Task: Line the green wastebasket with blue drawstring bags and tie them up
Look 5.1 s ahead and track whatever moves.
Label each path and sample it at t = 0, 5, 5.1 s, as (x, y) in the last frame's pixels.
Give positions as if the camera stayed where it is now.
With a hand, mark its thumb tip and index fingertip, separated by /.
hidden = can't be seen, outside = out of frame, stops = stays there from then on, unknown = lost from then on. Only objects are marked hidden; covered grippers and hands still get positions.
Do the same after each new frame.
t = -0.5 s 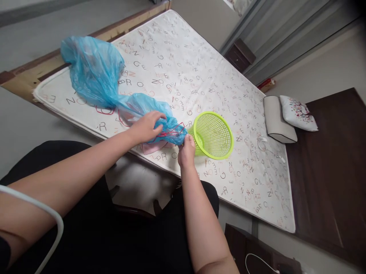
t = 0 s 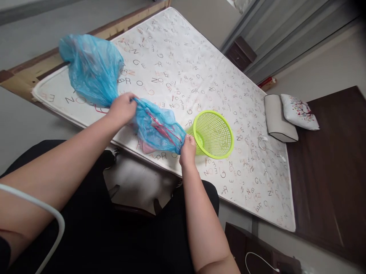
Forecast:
blue drawstring bag: (158, 126) (143, 148) (143, 145)
left hand: (140, 101)/(140, 102) (151, 142)/(151, 142) (150, 138)/(151, 138)
right hand: (188, 134)/(183, 140) (171, 137)/(181, 124) (170, 139)/(173, 130)

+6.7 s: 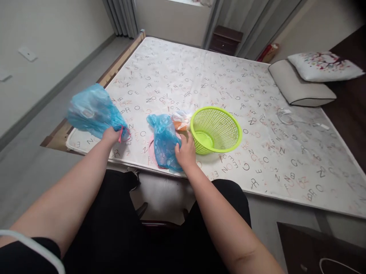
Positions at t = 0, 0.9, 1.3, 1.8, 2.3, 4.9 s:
blue drawstring bag: (165, 141) (169, 127) stops
blue drawstring bag: (96, 111) (141, 138) (140, 139) (144, 138) (146, 139) (149, 146)
left hand: (126, 133)/(121, 131) (168, 143)/(165, 143) (163, 131)/(161, 135) (167, 132)/(165, 133) (169, 133)/(167, 134) (161, 129)/(159, 132)
right hand: (178, 144)/(180, 135) (167, 147)/(166, 143) (171, 147)/(170, 146) (175, 142)/(172, 146) (175, 140)/(176, 142) (169, 151)/(170, 148)

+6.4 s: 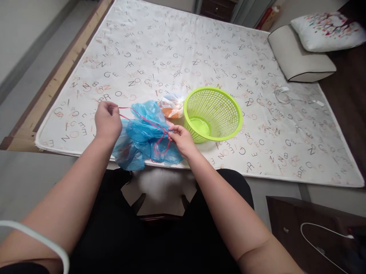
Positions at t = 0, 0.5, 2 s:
left hand: (116, 108)/(116, 106) (103, 105)/(99, 102) (145, 130)/(141, 133)
right hand: (169, 133)/(170, 130) (170, 132)/(171, 129) (180, 130)/(179, 128)

